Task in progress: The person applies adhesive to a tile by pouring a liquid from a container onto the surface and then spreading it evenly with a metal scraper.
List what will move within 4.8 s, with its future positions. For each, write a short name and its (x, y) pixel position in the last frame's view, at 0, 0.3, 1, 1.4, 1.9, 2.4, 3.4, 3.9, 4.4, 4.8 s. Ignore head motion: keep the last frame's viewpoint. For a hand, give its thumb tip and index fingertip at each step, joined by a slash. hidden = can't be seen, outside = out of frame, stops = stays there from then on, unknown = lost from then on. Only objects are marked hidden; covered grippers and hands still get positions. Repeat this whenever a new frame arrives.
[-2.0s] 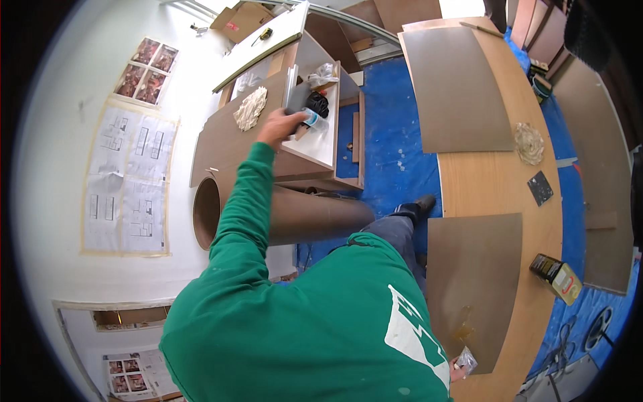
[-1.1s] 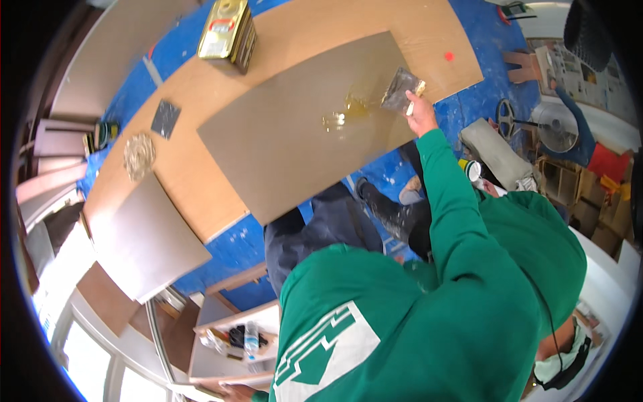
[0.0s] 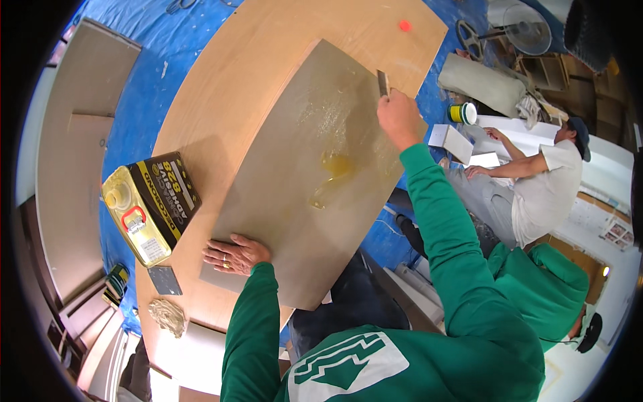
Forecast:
metal scraper with wooden grip: (383, 84) (338, 79) (336, 48) (298, 107) (367, 171) (381, 142) (330, 52) (284, 154) (333, 55) (291, 112)
right hand: (378, 98)/(382, 105) (337, 93)/(343, 97) (344, 56)/(345, 55) (323, 105)/(313, 95) (371, 189)/(373, 182) (386, 143)/(381, 139) (341, 63)/(337, 55) (310, 153)/(299, 142) (346, 63)/(345, 57) (313, 123)/(305, 112)

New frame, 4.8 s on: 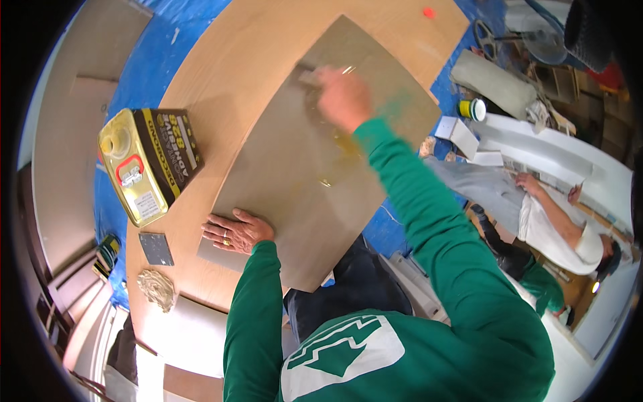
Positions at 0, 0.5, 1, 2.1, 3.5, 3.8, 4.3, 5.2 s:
metal scraper with wooden grip: (306, 75) (409, 92) (358, 115) (373, 157) (408, 106) (411, 108) (407, 112) (322, 231)
grey-brown laminate tile sheet: (309, 161) (309, 161) (309, 161) (312, 142) (311, 159) (311, 159) (316, 168) (318, 161)
left hand: (234, 208)/(205, 218) (230, 208)/(202, 217) (226, 201)/(199, 212) (275, 206)/(258, 185) (272, 209)/(260, 188) (273, 209)/(261, 187) (275, 217)/(263, 197) (272, 215)/(260, 195)
right hand: (329, 89)/(322, 77) (419, 102)/(416, 94) (376, 128)/(367, 115) (387, 174)/(379, 157) (422, 115)/(416, 106) (422, 116)/(416, 106) (417, 128)/(411, 114) (341, 245)/(339, 225)

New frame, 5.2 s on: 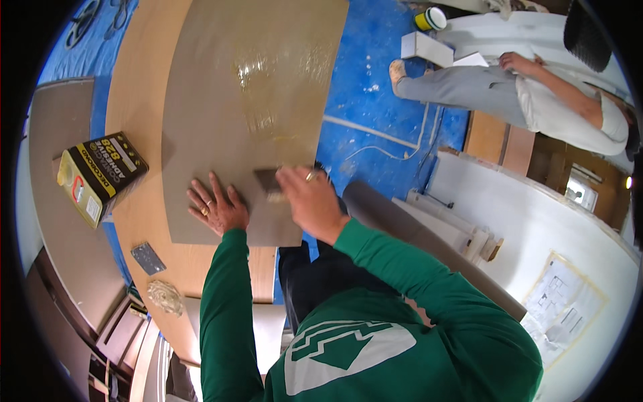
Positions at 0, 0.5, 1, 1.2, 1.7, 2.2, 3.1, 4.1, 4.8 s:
metal scraper with wooden grip: (269, 182) (328, 53) (337, 62) (346, 80) (338, 60) (316, 30) (316, 65) (322, 32) (287, 133)
right hand: (296, 191)/(286, 170) (352, 61)/(338, 49) (361, 66)/(338, 58) (370, 79)/(346, 71) (366, 69)/(339, 59) (342, 38)/(324, 31) (343, 77)/(329, 59) (339, 39)/(327, 30) (299, 135)/(293, 123)

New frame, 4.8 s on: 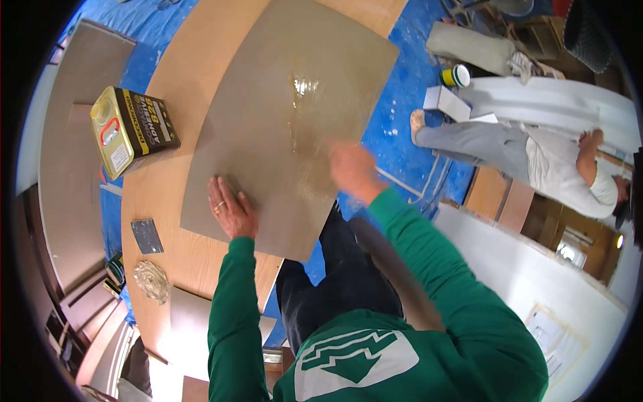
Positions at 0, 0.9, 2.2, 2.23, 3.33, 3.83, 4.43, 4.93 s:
metal scraper with wooden grip: (321, 153) (327, 119) (389, 39) (387, 38) (330, 76) (310, 131) (335, 143) (308, 184)
left hand: (240, 193)/(219, 177) (227, 192)/(203, 180) stops
right hand: (332, 157)/(328, 145) (354, 129)/(338, 116) (386, 54)/(390, 58) (390, 46)/(394, 49) (349, 91)/(339, 72) (332, 147)/(319, 128) (356, 146)/(335, 134) (335, 177)/(321, 165)

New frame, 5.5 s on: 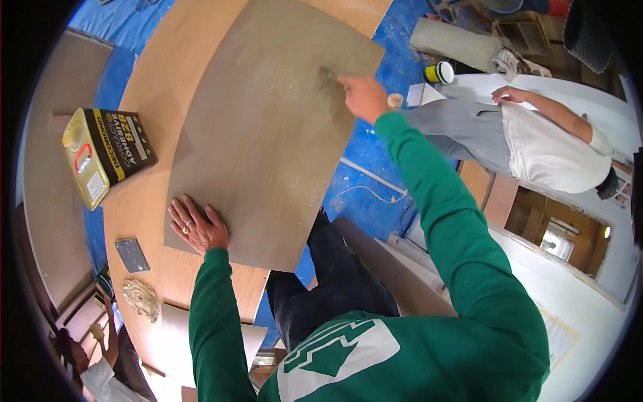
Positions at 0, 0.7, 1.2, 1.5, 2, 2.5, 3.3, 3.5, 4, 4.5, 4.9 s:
metal scraper with wooden grip: (332, 79) (309, 118) (267, 138) (284, 228) (321, 153) (323, 187) (288, 215) (339, 65) (269, 252) (319, 114) (224, 223)
left hand: (206, 207)/(182, 195) (207, 207)/(181, 196) (209, 204)/(183, 192) (211, 202)/(185, 190) (206, 206)/(182, 194) (206, 207)/(181, 195) (206, 202)/(182, 191) (208, 206)/(183, 194) (216, 205)/(191, 193) (232, 292)/(212, 292) outside
right hand: (352, 92)/(341, 82) (329, 124)/(322, 111) (289, 144)/(276, 128) (306, 239)/(294, 222) (342, 148)/(318, 148) (346, 180)/(328, 172) (312, 229)/(300, 210) (346, 64)/(345, 56) (287, 251)/(275, 242) (320, 116)/(320, 111) (225, 227)/(221, 215)

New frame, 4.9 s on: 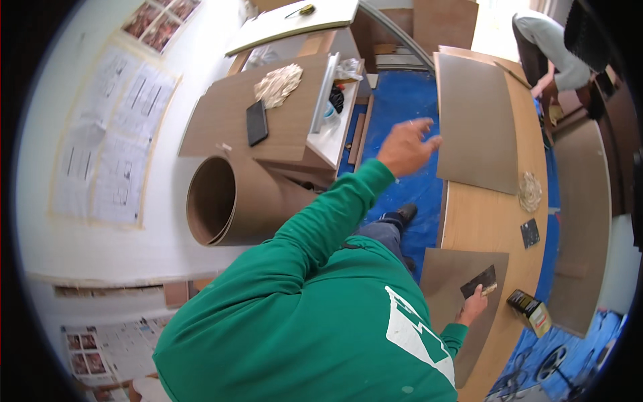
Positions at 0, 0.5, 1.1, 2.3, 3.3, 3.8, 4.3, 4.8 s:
metal scraper with wooden grip: (479, 282) (466, 276) (424, 311) (396, 310) (410, 332) (470, 339) (448, 333) (456, 334)
black and yellow adhesive can: (529, 312) (529, 312) (529, 312) (515, 324) (502, 328) (500, 331) (519, 315) (534, 305)
left hand: (439, 140)/(428, 123) (361, 98)/(350, 91) (490, 257)/(504, 243) (519, 312)/(532, 335) (505, 318)/(509, 343) (508, 309)/(510, 340) (522, 295)/(539, 305) (524, 299)/(539, 286)
right hand: (481, 284)/(480, 283) (464, 277)/(459, 283) (424, 312)/(422, 311) (396, 312)/(391, 307) (407, 332)/(408, 331) (458, 339)/(464, 341) (436, 334)/(443, 335) (445, 340)/(453, 340)

